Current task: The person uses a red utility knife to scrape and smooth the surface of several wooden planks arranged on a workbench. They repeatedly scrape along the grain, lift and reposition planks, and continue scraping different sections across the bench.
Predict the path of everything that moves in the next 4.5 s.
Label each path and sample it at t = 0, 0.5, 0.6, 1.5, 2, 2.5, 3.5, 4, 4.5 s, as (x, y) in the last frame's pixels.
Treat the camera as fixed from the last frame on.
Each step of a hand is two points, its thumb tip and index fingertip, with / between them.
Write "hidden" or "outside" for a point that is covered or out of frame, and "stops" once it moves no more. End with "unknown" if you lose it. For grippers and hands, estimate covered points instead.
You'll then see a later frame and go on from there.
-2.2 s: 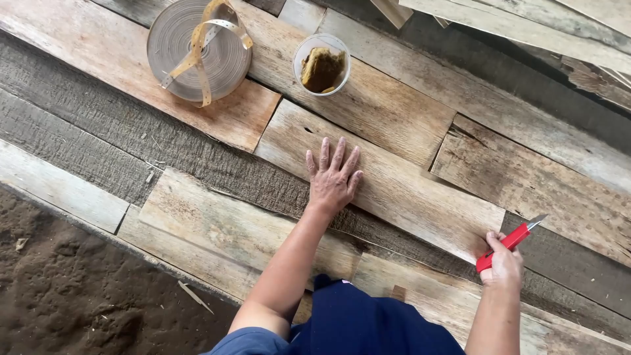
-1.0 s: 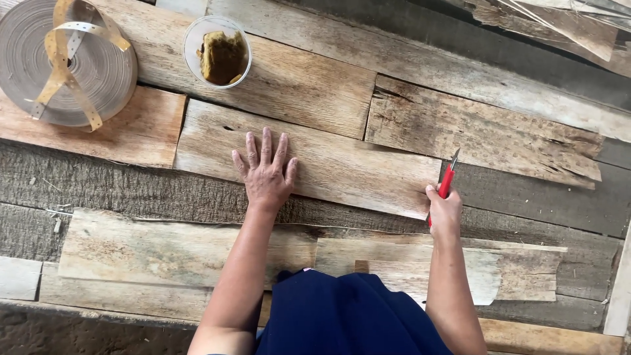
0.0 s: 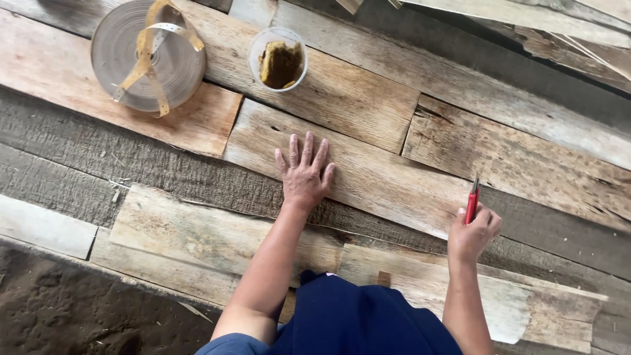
red utility knife: (472, 204) (464, 204) (464, 206) (453, 202) (450, 202) (416, 192) (407, 212) (432, 244) (490, 281)
left hand: (334, 167)/(326, 142) (335, 166)/(326, 141) (335, 165)/(326, 141) (346, 166)/(339, 140) (352, 167)/(340, 139) (352, 167)/(339, 139) (353, 183)/(343, 155) (358, 229)/(357, 227) (394, 276)/(387, 259)
right hand: (462, 215)/(476, 209) (453, 214)/(468, 207) (453, 215)/(467, 209) (443, 212)/(459, 202) (442, 212)/(457, 203) (412, 204)/(420, 188) (407, 227)/(416, 210) (428, 257)/(435, 250) (484, 298)/(486, 294)

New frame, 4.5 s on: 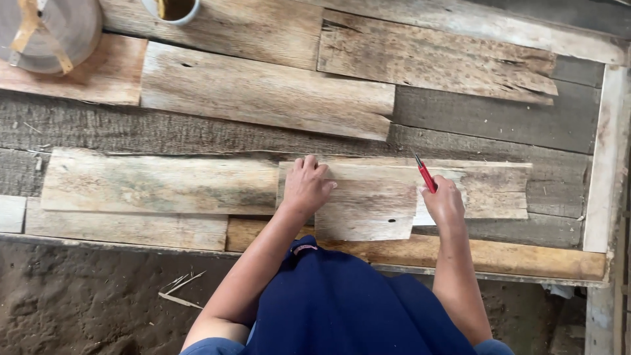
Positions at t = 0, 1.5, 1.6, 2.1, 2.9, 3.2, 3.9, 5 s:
red utility knife: (426, 176) (469, 208) (484, 200) (515, 172) (551, 169) (535, 167) (524, 168) (543, 109)
pale grey veneer plank: (373, 184) (416, 186) (439, 180) (522, 118) (531, 124) (500, 128) (486, 126) (476, 128)
short brown veneer piece with a knot hole: (365, 210) (387, 215) (402, 207) (429, 198) stops
left hand: (334, 186)/(325, 173) (338, 168)/(342, 155) (357, 171)/(361, 157) (422, 142)/(420, 122) (460, 113)/(460, 99) (463, 130)/(466, 110) (452, 153)/(464, 117) (451, 156)/(458, 126)
right hand: (423, 191)/(425, 189) (445, 213)/(455, 202) (460, 205)/(470, 194) (505, 178)/(510, 166) (549, 150)/(545, 150) (526, 153)/(525, 155) (517, 153)/(512, 156) (531, 120)/(539, 113)

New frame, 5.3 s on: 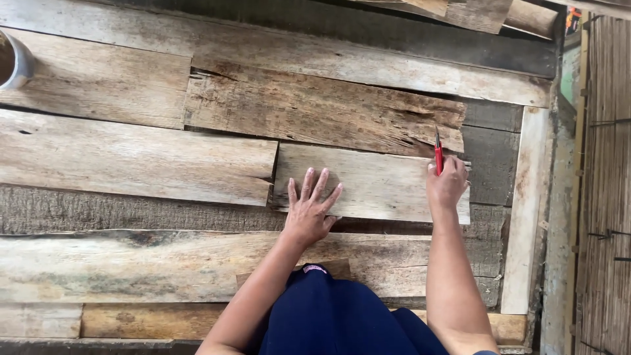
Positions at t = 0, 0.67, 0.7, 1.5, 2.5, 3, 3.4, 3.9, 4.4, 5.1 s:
red utility knife: (438, 156) (444, 146) (443, 146) (445, 145) (460, 162) (473, 176) (475, 177) (481, 186) (493, 189) (354, 111)
left hand: (338, 220)/(341, 188) (332, 190)/(329, 164) (330, 185)/(329, 163) (200, 126)/(179, 114) (290, 138)/(256, 105) (292, 137)/(256, 102) (290, 158)/(255, 103) (290, 152)/(254, 102) stops
right hand: (430, 169)/(439, 162) (435, 156)/(442, 155) (436, 155)/(442, 156) (435, 152)/(442, 151) (450, 167)/(464, 162) (457, 182)/(467, 174) (455, 186)/(467, 178) (463, 186)/(472, 178) (473, 185)/(481, 178) (354, 123)/(354, 96)

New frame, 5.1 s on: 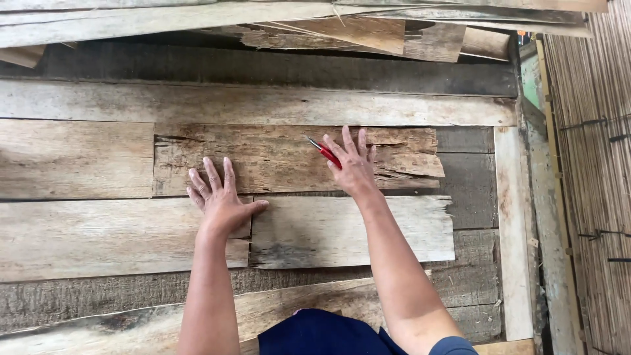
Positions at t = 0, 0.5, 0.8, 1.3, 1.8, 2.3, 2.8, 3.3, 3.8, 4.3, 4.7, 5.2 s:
red utility knife: (327, 154) (329, 153) (328, 152) (341, 162) (311, 255) (314, 255) (314, 254) (314, 257) (326, 272) (337, 300) (398, 301) (508, 270)
short brown veneer piece with a knot hole: (271, 338) (271, 338) (271, 338) (271, 338) (271, 338) (271, 338) (271, 338) (271, 338) (271, 338) (287, 344) (326, 307) (439, 256)
left hand: (269, 207)/(225, 159) (269, 206)/(224, 159) (268, 208)/(224, 160) (268, 207)/(224, 160) (267, 207)/(224, 159) (268, 204)/(226, 159) (267, 203)/(225, 158) (268, 203)/(225, 159) (265, 235)/(264, 226) (297, 314)/(298, 314) (327, 277)/(328, 269) (481, 332)/(485, 333)
right hand: (329, 165)/(325, 139) (329, 164)/(324, 141) (328, 165)/(325, 141) (346, 176)/(346, 158) (316, 276)/(313, 245) (321, 267)/(317, 240) (321, 265)/(317, 240) (320, 268)/(315, 239) (330, 282)/(328, 272) (337, 319)/(337, 305) (382, 311)/(387, 297) (489, 267)/(495, 259)

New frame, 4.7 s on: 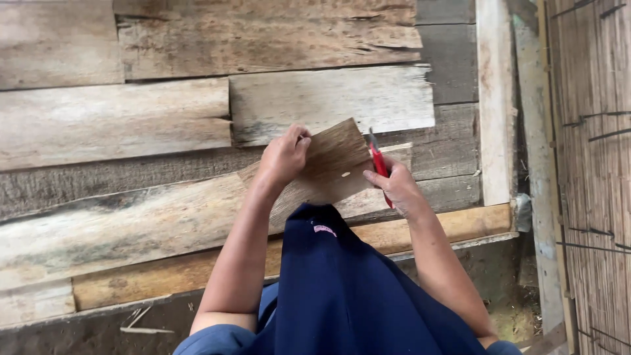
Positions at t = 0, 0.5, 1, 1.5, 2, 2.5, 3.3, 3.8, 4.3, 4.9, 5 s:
red utility knife: (379, 164) (486, 135) (569, 71) (538, 32) (517, 31) (512, 33) (518, 32) (516, 30) (537, 14) (499, 9) (494, 8)
short brown veneer piece with a knot hole: (311, 173) (422, 127) (521, 43) (486, 19) (466, 27) (463, 27) (465, 27) (467, 25) (470, 19) stops
left hand: (308, 141)/(309, 137) (456, 178)/(459, 176) (449, 90)/(451, 64) (423, 39)/(419, 12) (434, 39)/(423, 14) (435, 39)/(426, 15) (436, 38)/(427, 16) (437, 38)/(429, 16) (446, 47)/(466, 9) (481, 31)/(476, 9) (480, 32)/(476, 9)
right hand: (364, 174)/(369, 163) (468, 133)/(475, 128) (549, 64)/(555, 58) (520, 32)/(528, 26) (505, 41)/(513, 34) (502, 44)/(513, 31) (505, 42)/(515, 30) (505, 42)/(517, 31) (532, 20)/(533, 19) (498, 21)/outside (493, 22)/outside

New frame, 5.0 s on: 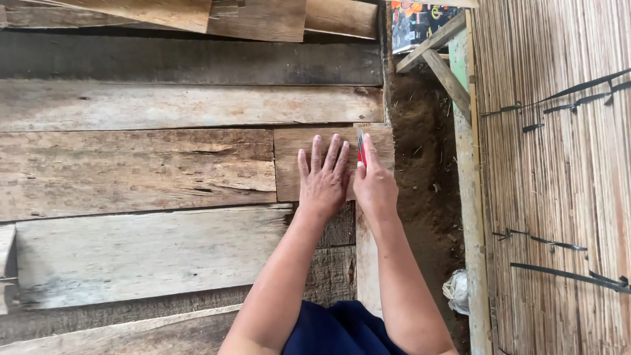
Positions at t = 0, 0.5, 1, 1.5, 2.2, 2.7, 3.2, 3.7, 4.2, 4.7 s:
red utility knife: (362, 151) (357, 151) (356, 150) (354, 155) (352, 178) (351, 194) (353, 211) (356, 153) (355, 147) (356, 146)
left hand: (350, 173)/(347, 145) (352, 175)/(347, 145) (347, 176)/(347, 145) (347, 172)/(346, 145) (342, 187)/(344, 145) (341, 186)/(344, 141) (329, 188)/(343, 140) (345, 182)/(344, 144) (331, 190)/(344, 141) (347, 171)/(344, 140)
right hand: (360, 167)/(365, 137) (358, 164)/(362, 134) (357, 164)/(362, 134) (353, 162)/(357, 132) (357, 187)/(358, 155) (363, 221)/(362, 179) (356, 244)/(362, 204) (355, 168)/(360, 137) (357, 160)/(363, 128) (357, 160)/(361, 128)

